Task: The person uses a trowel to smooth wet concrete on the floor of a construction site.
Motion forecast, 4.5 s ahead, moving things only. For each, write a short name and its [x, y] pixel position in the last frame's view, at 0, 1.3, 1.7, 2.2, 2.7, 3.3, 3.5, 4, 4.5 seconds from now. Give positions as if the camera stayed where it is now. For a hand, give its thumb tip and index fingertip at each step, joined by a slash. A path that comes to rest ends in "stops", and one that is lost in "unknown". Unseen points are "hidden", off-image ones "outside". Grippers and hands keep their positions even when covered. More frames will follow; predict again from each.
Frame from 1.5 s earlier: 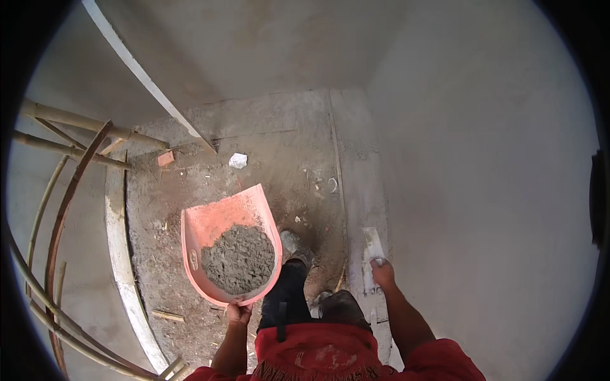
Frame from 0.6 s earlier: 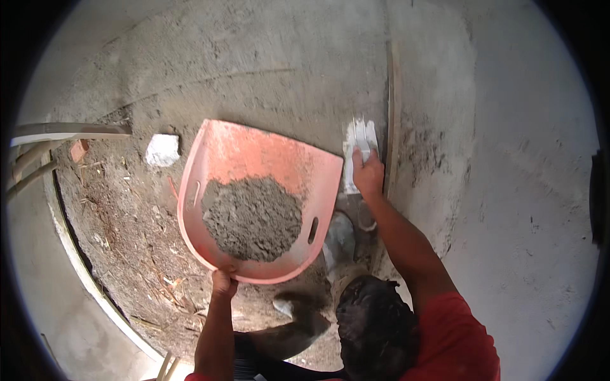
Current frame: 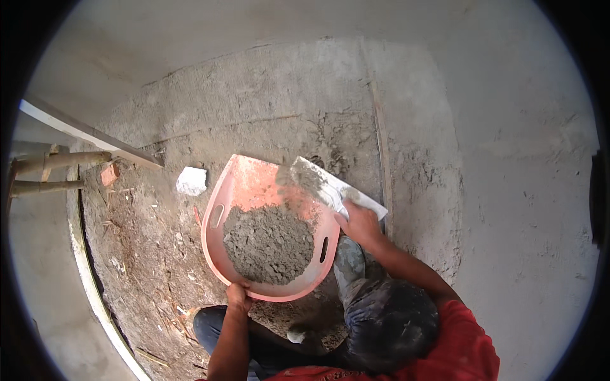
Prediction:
pink plastic scoop pan: [271, 231] [269, 227] [272, 227] [271, 229] [262, 233] [261, 232] [269, 231] [290, 206] [295, 205]
metal trowel with white handle: [337, 190] [343, 167] [364, 156] [334, 163] [324, 187] [356, 194] [364, 165] [405, 210] [396, 155]
left hand: [248, 283]/[246, 279] [249, 280]/[249, 277] [239, 281]/[239, 277] [228, 274]/[229, 270] [224, 273]/[225, 271] [222, 274]/[222, 269] [223, 277]/[223, 270] [242, 249]/[243, 242] [247, 248]/[251, 242]
right hand: [337, 215]/[345, 201] [328, 172]/[338, 168] [340, 174]/[351, 173] [323, 182]/[333, 175] [326, 208]/[334, 200] [349, 194]/[350, 200] [355, 163]/[353, 175] [406, 235]/[418, 226] [396, 144]/[408, 145]

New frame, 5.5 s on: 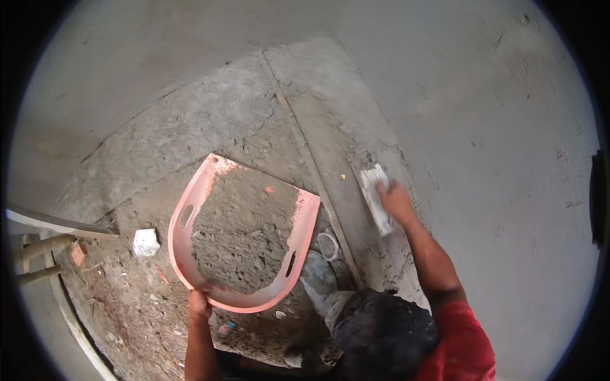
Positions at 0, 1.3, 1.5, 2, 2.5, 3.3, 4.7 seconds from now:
metal trowel with white handle: [376, 193] [401, 186] [375, 140] [363, 131] [360, 206] [303, 93] [314, 87]
right hand: [376, 182]/[387, 182] [404, 177]/[413, 180] [371, 124]/[382, 128] [348, 121]/[362, 124] [365, 213]/[374, 211] [296, 74]/[308, 79] [312, 73]/[322, 79]

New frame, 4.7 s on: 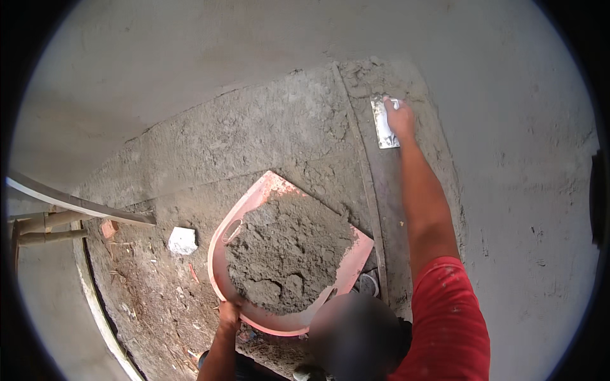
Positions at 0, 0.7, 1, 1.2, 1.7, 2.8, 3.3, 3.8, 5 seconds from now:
metal trowel with white handle: [384, 114] [429, 219] [404, 128] [401, 115] [353, 197] [431, 98] [404, 112] [399, 145] [375, 137]
right hand: [384, 99]/[393, 106] [433, 215]/[439, 215] [406, 110]/[415, 125] [405, 97]/[411, 108] [363, 225]/[375, 218] [412, 106]/[420, 109] [403, 131]/[413, 129] [385, 156]/[392, 159] [357, 139]/[367, 134]

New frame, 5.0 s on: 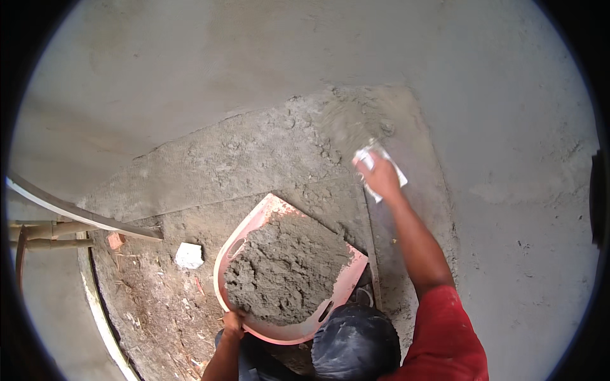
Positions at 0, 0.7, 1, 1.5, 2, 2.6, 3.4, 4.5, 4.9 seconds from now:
metal trowel with white handle: [373, 162] [400, 136] [383, 133] [370, 139] [337, 233] [342, 217] [317, 157] [268, 157] [283, 174]
left hand: [243, 312]/[244, 312] [241, 311]/[243, 311] [241, 315]/[242, 314] [242, 308]/[242, 307] [241, 309]/[244, 309] [243, 316]/[244, 315] [259, 324]/[261, 324] [220, 295]/[226, 298] [227, 292]/[235, 297]
right hand: [356, 164]/[366, 158] [389, 131]/[400, 136] [363, 132]/[375, 129] [361, 131]/[369, 132] [333, 237]/[344, 233] [340, 215]/[350, 219] [307, 147]/[319, 149] [258, 145]/[272, 154] [284, 203]/[295, 191]

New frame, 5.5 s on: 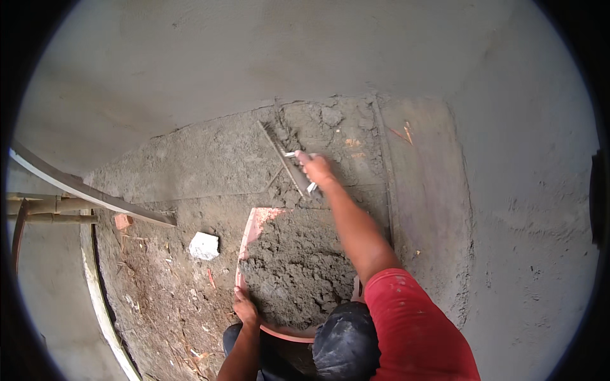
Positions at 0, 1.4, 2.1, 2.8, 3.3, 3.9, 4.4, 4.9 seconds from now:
metal trowel with white handle: [289, 160] [364, 148] [359, 207] [328, 229] [394, 206] [367, 258] [377, 228] [328, 212]
left hand: [235, 289]/[241, 291] [236, 287]/[238, 290] [235, 288]/[241, 290] [237, 287]/[246, 290] [309, 192]/[278, 192] [298, 270]/[286, 252] [309, 288]/[303, 282] [226, 292]/[214, 271]
right hand: [296, 154]/[303, 167] [359, 140]/[371, 145] [350, 237]/[363, 224] [340, 253]/[345, 239] [375, 232]/[380, 229] [374, 275]/[378, 270] [372, 259]/[379, 253] [339, 236]/[340, 227]

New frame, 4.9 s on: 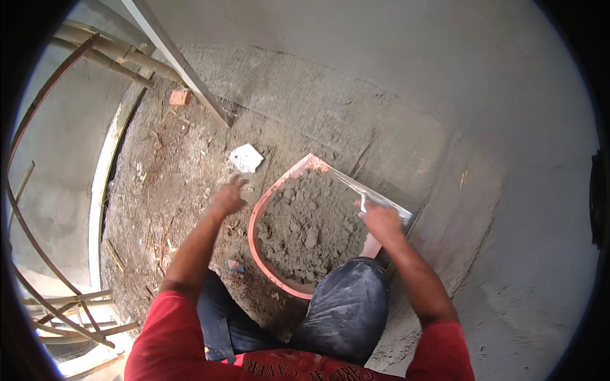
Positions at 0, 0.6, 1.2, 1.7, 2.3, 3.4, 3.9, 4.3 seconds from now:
pink plastic scoop pan: [313, 229] [313, 229] [292, 226] [288, 223] [304, 227] [306, 227] [308, 228] [301, 230]
metal trowel with white handle: [372, 197] [347, 201] [378, 153] [387, 166] [278, 138] [252, 109] [296, 112] [310, 92]
left hand: [246, 207]/[248, 183] [250, 225]/[243, 220] [224, 219]/[230, 229] [230, 215]/[224, 221] [257, 174]/[253, 166] stops
right hand: [367, 220]/[372, 214] [359, 212]/[369, 202] [374, 146]/[391, 148] [395, 168]/[414, 172] [286, 129]/[300, 124] [244, 98]/[261, 101] [295, 98]/[314, 104] [313, 85]/[328, 97]

